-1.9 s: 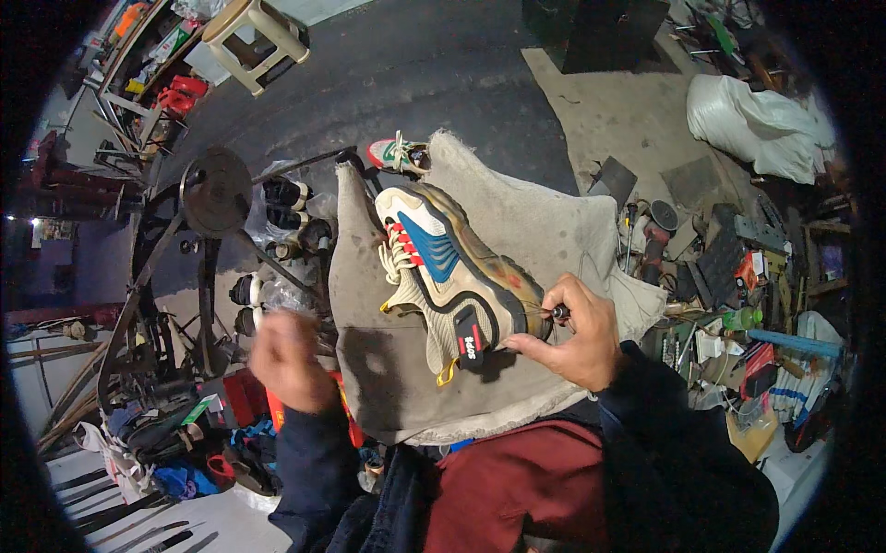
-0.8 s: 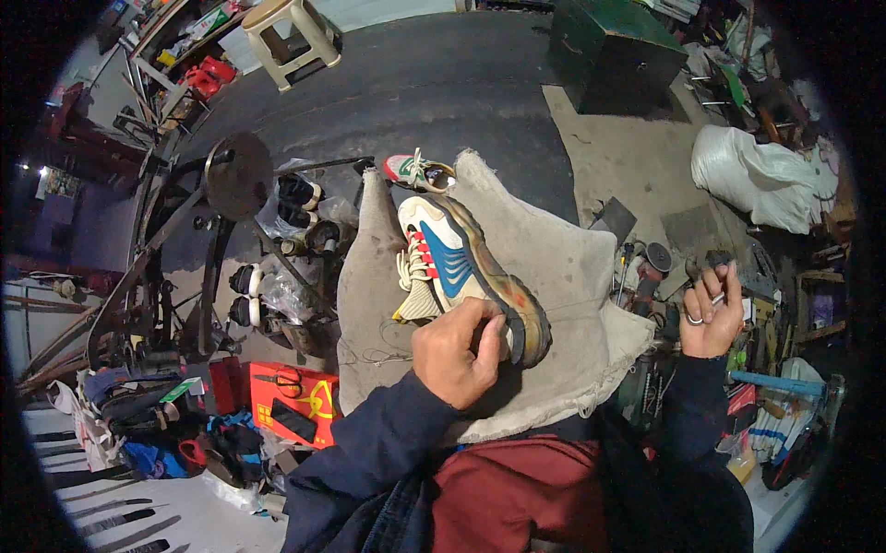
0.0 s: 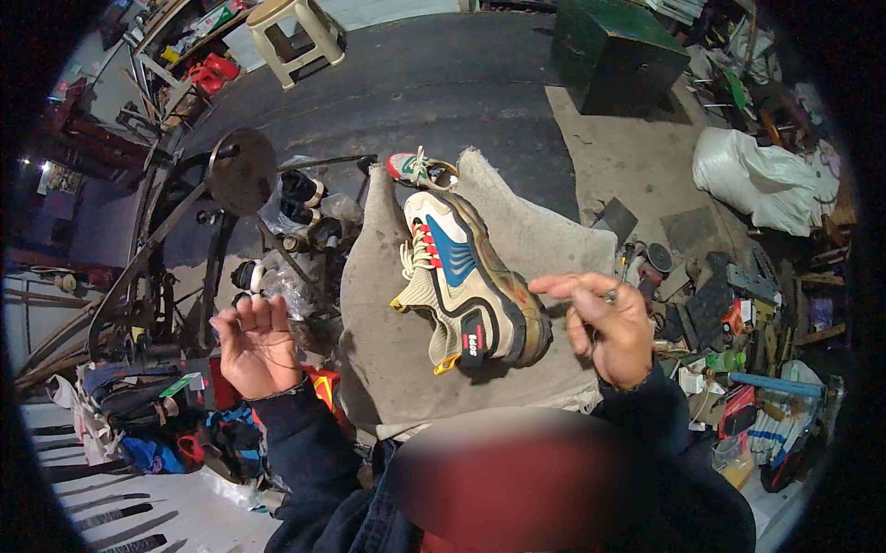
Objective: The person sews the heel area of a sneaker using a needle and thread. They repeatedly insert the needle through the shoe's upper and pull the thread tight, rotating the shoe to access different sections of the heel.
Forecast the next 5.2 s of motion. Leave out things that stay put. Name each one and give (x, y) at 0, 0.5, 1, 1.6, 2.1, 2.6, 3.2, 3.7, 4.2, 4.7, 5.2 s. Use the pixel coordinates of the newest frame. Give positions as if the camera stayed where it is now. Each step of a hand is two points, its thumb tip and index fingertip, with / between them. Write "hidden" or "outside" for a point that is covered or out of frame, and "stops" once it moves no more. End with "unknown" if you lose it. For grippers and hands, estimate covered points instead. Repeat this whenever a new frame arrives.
beige and blue sneaker: (465, 279) (466, 281) (466, 283) (465, 277) (471, 278) (468, 279) (466, 278) (462, 272) (464, 274) (448, 257) (454, 252)
metal stitching awl needle: (598, 318) (562, 347) (556, 360) (555, 344) (661, 312) (557, 378) (546, 359) (549, 355) (551, 359) (569, 333) (563, 335)
thin dark sewing thread: (284, 362) (386, 359) (386, 378) (581, 331) (576, 381) (577, 327) (577, 327) (577, 327) (577, 327) hidden hidden
left hand: (211, 317)/(227, 306) (194, 306)/(219, 302) (196, 369)/(211, 371) (371, 380)/(338, 341) (497, 367)/(499, 341) (502, 359)/(506, 341) (505, 360)/(509, 341) (504, 355)/(513, 337) (503, 358)/(512, 340) (531, 344)/(525, 335) (534, 337)/(531, 324)
right hand: (578, 301)/(562, 310) (514, 367)/(558, 355) (514, 374)/(553, 363) (517, 358)/(547, 351) (657, 319)/(660, 303) (562, 384)/(542, 346) (559, 385)/(543, 345) (578, 373)/(537, 333) (574, 376)/(539, 338) (581, 343)/(564, 331) (572, 341)/(559, 328)

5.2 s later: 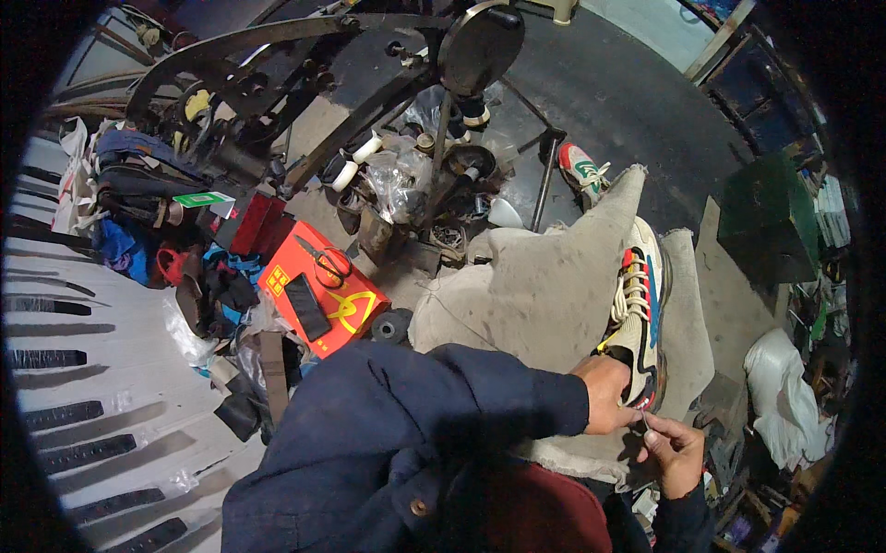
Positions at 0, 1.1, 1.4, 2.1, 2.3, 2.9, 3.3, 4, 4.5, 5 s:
beige and blue sneaker: (642, 311) (641, 329) (646, 332) (626, 325) (633, 324) (647, 337) (673, 356) (639, 335) stops
metal stitching awl needle: (645, 426) (646, 428) (650, 430) (631, 411) (624, 404) (650, 416) (653, 414) (653, 412) stops
left hand: (630, 414)/(631, 401) (628, 408)/(632, 396) (626, 410)/(626, 404) (607, 400)/(609, 392) (612, 390)/(614, 388) (606, 367)/(614, 367) (621, 386)/(617, 379) (623, 377)/(634, 361) (622, 399)/(647, 378) (618, 387)/(636, 373)
right hand: (649, 435)/(646, 418) (649, 438)/(647, 419) (654, 441)/(651, 422) (624, 414)/(625, 405) (622, 407)/(628, 403) (644, 419)/(645, 407) (646, 418)/(645, 404) (647, 420)/(647, 403) (638, 416)/(662, 378) (632, 415)/(656, 406)

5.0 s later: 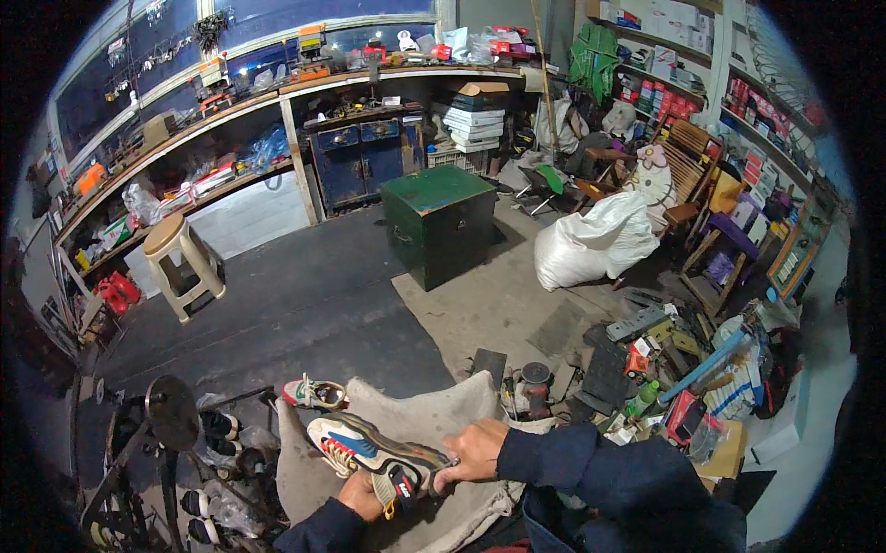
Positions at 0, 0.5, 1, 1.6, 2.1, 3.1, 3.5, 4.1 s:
metal stitching awl needle: (451, 463) (502, 449) (527, 477) (444, 477) (450, 469) (466, 486) (469, 476) (475, 457)
thin dark sewing thread: hidden (471, 454) (482, 477) (367, 503) (302, 507) (328, 506) (325, 514) (227, 524)
left hand: (409, 489)/(412, 469) (396, 488)/(398, 478) (393, 484)/(393, 474) (292, 489)/(308, 499) (190, 474)/(210, 485) (402, 487)/(401, 486) (405, 485)/(401, 484) (169, 513)/(181, 514)
right hand: (437, 488)/(462, 455) (484, 471)/(506, 450) (514, 486)/(525, 493) (417, 496)/(441, 471) (425, 494)/(446, 467) (453, 492)/(450, 484) (551, 382)/(535, 372) (461, 449)/(453, 469)

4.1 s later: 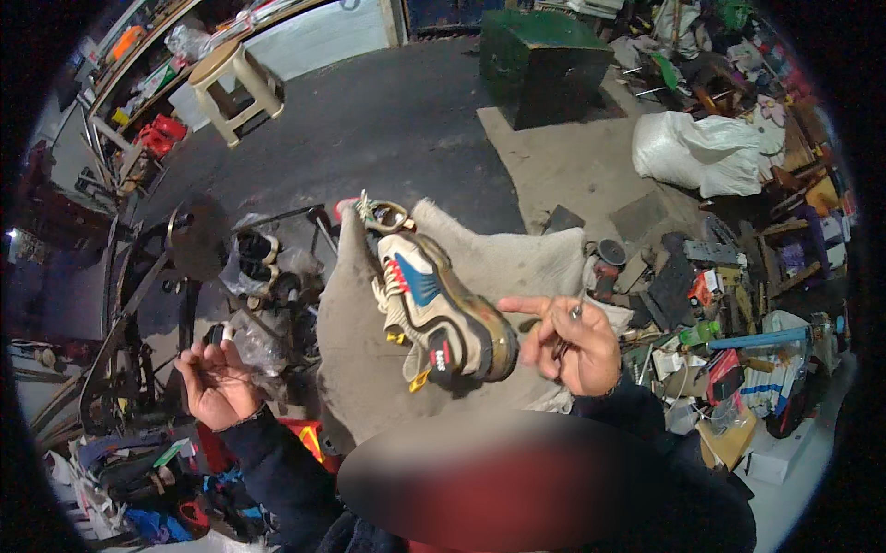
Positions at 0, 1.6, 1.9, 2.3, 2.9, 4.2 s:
beige and blue sneaker: (439, 307) (439, 304) (444, 303) (450, 293) (438, 293) (423, 285)
metal stitching awl needle: (568, 329) (540, 348) (611, 296) (558, 354) (529, 321) (518, 313)
thin dark sewing thread: (235, 380) (542, 360) (559, 392) hidden hidden hidden
left hand: (176, 364)/(188, 364) (445, 400)/(443, 363) (465, 364)/(465, 345) (485, 332)/(491, 315) (484, 332)/(492, 311) (480, 327)/(482, 309)
right hand: (555, 314)/(536, 336) (507, 357)/(523, 359) (596, 288)/(599, 280) (561, 365)/(539, 328) (556, 344)/(524, 309) (533, 318)/(509, 304)

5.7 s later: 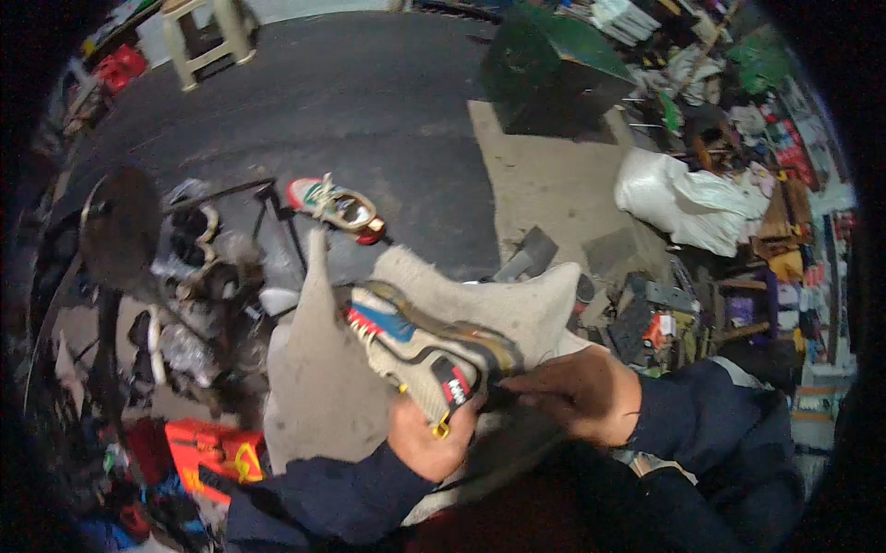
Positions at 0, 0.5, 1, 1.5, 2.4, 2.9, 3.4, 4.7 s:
beige and blue sneaker: (429, 348) (415, 345) (440, 361) (465, 361) (457, 340) (451, 331) (441, 329) (450, 339)
metal stitching awl needle: (515, 393) (490, 389) (527, 392) (548, 395) (558, 387) (563, 387) (576, 344) (565, 366)
left hand: (479, 404)/(475, 390) (464, 398)/(464, 378) (473, 433)/(471, 406) (454, 420)/(468, 390) (501, 372)/(496, 354) (508, 379)/(506, 362) (521, 369)/(521, 354) (389, 407)/(419, 421)
right hand: (542, 404)/(512, 389) (503, 398)/(495, 384) (531, 402)/(520, 391) (557, 400)/(543, 390) (562, 397)/(558, 383) (548, 396)/(566, 382) (552, 368)/(590, 349) (515, 384)/(551, 367)

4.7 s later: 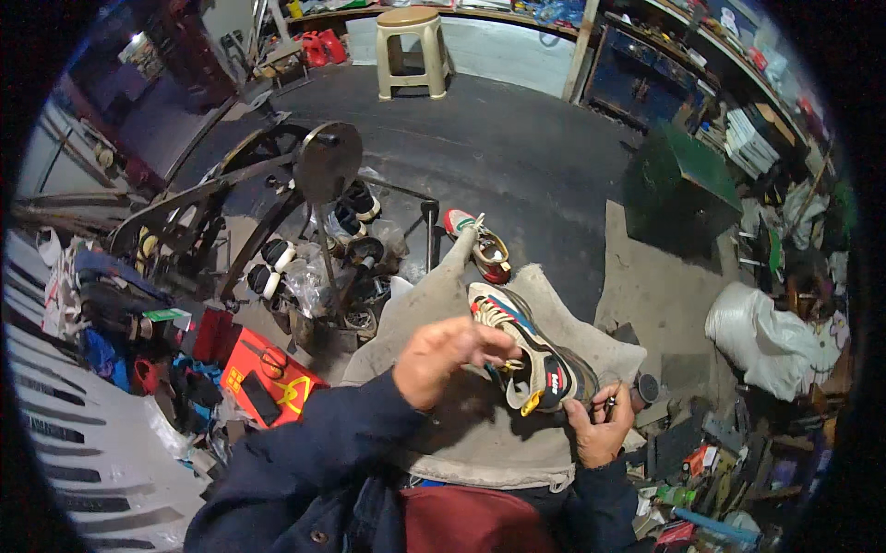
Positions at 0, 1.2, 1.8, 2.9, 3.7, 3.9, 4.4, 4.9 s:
metal stitching awl needle: (609, 404) (577, 427) (742, 433) (593, 415) (579, 431) stops
thin dark sewing thread: hidden (562, 410) (701, 441) (615, 399) (589, 419) (583, 420) (598, 416) (592, 421)
left hand: (487, 333)/(497, 361) (551, 406)/(564, 399) (557, 381)/(559, 376) (546, 344)/(557, 352) (400, 354)/(372, 349) (356, 295)/(331, 303) (308, 253)/(327, 277) (357, 282)/(354, 311)
right hand: (566, 403)/(599, 402) (572, 437)/(575, 418) (749, 436)/(738, 417) (568, 407)/(588, 404) (548, 420)/(573, 427) (546, 419)/(569, 428) (539, 426)/(569, 432) (540, 425)/(572, 432)

